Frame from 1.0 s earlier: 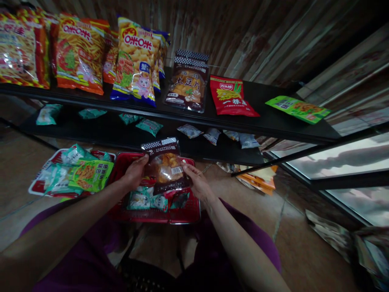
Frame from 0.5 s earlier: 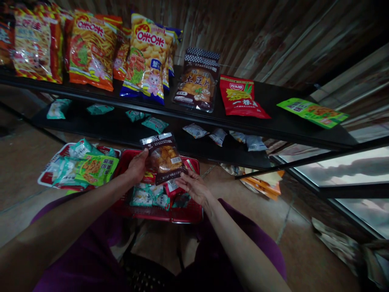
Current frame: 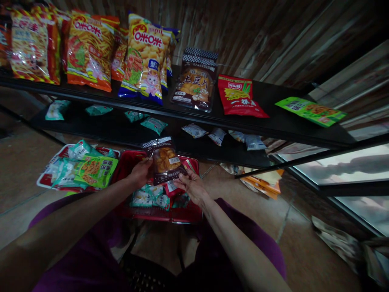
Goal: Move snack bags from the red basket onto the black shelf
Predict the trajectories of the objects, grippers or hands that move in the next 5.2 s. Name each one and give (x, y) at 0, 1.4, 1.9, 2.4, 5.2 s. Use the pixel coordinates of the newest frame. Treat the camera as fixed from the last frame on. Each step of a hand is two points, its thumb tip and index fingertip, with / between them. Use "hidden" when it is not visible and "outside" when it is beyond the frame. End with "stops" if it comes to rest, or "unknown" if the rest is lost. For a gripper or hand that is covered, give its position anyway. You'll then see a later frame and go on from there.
brown potato slice snack bag with checkered top: (165, 161) (171, 171) (173, 171) (171, 169) (165, 166)
right hand: (179, 174)/(180, 173) (185, 169)/(186, 171) (189, 168)/(190, 170) (182, 175)/(177, 168) (169, 184)/(172, 181)

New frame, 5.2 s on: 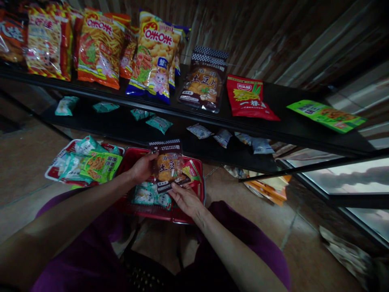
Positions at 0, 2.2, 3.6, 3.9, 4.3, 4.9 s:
left hand: (160, 155)/(163, 152) (150, 155)/(156, 153) (151, 153)/(153, 152) (154, 151)/(154, 152) (153, 151)/(156, 150) (153, 154)/(154, 154)
right hand: (172, 184)/(175, 181) (176, 179)/(178, 182) (192, 173)/(193, 171) (199, 171)/(201, 173) (197, 170)/(200, 176) (199, 167)/(200, 170)

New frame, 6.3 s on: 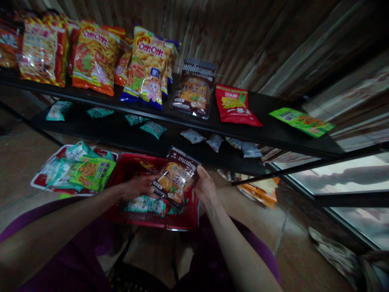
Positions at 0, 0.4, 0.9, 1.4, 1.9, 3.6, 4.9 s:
brown potato slice snack bag with checkered top: (177, 176) (180, 167) (179, 167) (182, 163) (190, 147) (198, 89) (199, 88)
left hand: (156, 193)/(165, 181) (160, 188)/(170, 171) (163, 189)/(169, 174) (167, 178)/(170, 170) (174, 164)/(176, 154) (181, 103)/(178, 89) (194, 104)/(183, 86)
right hand: (196, 166)/(195, 167) (185, 186)/(182, 173) (186, 192)/(187, 172) (186, 185)/(188, 169) (195, 171)/(198, 156) (203, 110)/(210, 101) (203, 102)/(209, 94)

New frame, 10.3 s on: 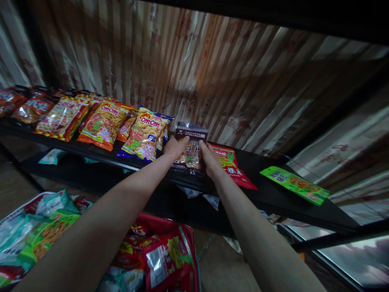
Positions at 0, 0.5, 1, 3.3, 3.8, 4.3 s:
brown potato slice snack bag with checkered top: hidden (191, 150) (190, 151) (189, 154) (189, 155) (190, 158)

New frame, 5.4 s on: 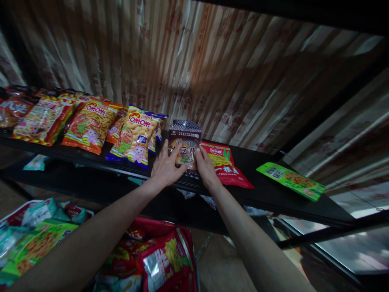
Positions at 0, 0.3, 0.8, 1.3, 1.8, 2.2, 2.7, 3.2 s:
right hand: (196, 149)/(197, 146) (191, 150)/(194, 145) (185, 153)/(194, 141) (185, 154)/(192, 144) (181, 124)/(186, 120) (180, 128)/(184, 127) (180, 128)/(182, 128) (184, 123)/(186, 128)

